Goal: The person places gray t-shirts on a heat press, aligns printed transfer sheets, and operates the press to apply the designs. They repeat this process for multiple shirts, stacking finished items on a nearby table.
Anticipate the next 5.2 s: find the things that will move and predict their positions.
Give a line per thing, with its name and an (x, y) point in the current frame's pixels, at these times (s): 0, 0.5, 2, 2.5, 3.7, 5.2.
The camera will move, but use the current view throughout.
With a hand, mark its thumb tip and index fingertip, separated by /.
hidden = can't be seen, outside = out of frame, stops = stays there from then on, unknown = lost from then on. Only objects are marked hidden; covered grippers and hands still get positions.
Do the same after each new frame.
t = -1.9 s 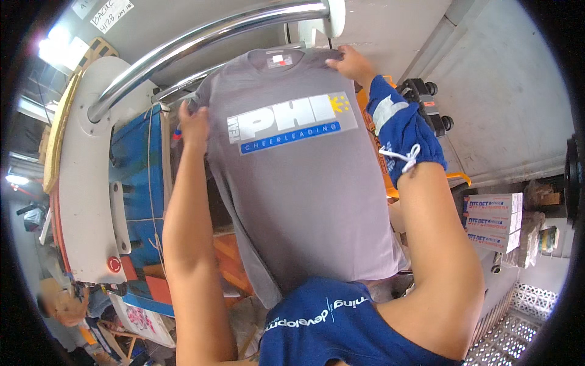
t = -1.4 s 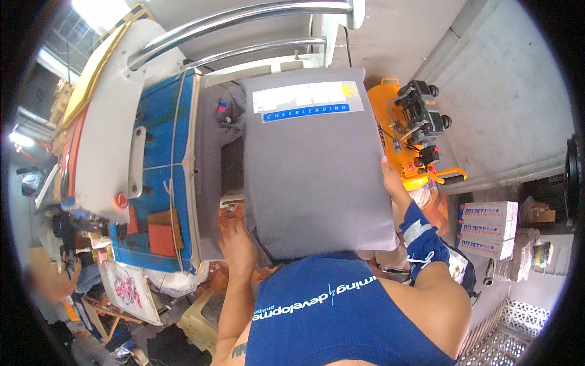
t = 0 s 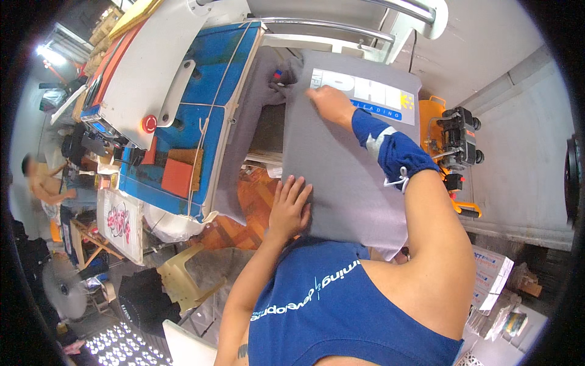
clear transfer backing film: (362, 95) (372, 88) (427, 204) (243, 238) hidden hidden
blue and white heat press head: (174, 101) (174, 101) (174, 101) (174, 101) (221, 117) (326, 131)
left hand: (307, 206)/(309, 186) (304, 208)/(307, 188) (289, 111)/(292, 113) (230, 254)/(231, 250) (181, 242)/(185, 239) (175, 222)/(178, 223)
right hand: (318, 98)/(315, 94) (388, 74)/(392, 68) (382, 170)/(384, 168) (201, 230)/(204, 222) (169, 179)/(162, 155) (306, 155)/(406, 200)

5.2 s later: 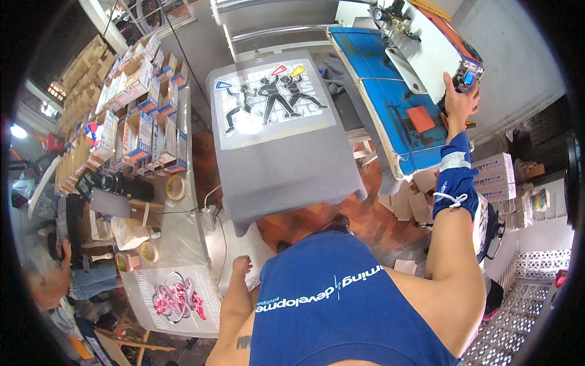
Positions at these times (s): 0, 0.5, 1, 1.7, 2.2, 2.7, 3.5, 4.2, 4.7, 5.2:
blue and white heat press head: (411, 78) (411, 90) (420, 78) stops
gray t-shirt with cheerleader figures: (279, 137) (275, 142) (277, 136) (271, 136) outside outside outside outside stops
left hand: (248, 258)/(251, 258) (220, 230)/(229, 223) (231, 220)/(235, 217) (194, 249)/(190, 238) outside unknown
right hand: (443, 74)/(476, 79) (455, 79)/(483, 82) (385, 143)/(389, 136) (386, 47)/(365, 41) unknown

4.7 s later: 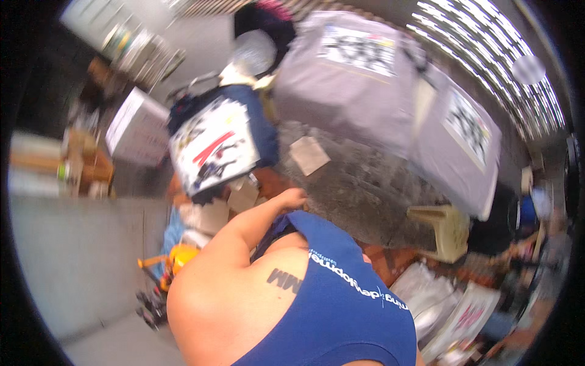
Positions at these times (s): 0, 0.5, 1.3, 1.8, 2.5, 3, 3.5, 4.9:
stack of printed transfer sheets: (213, 146) (213, 146) (212, 140) (208, 137) (208, 138) (215, 132) (292, 173) (467, 293)
left hand: (304, 201)/(303, 198) (246, 192)/(246, 194) (209, 182)/(217, 180) (203, 177)/(211, 176) (208, 183)/(207, 183) (210, 177)/(207, 176) (227, 168)/(232, 155) (487, 232)/(491, 227)
right hand: (356, 250)/(354, 251) (344, 198)/(344, 201) (246, 139)/(252, 142) (242, 121)/(242, 130) (231, 110)/(230, 122) (257, 122)/(256, 119) (332, 217)/(343, 210) (430, 310)/(430, 308)

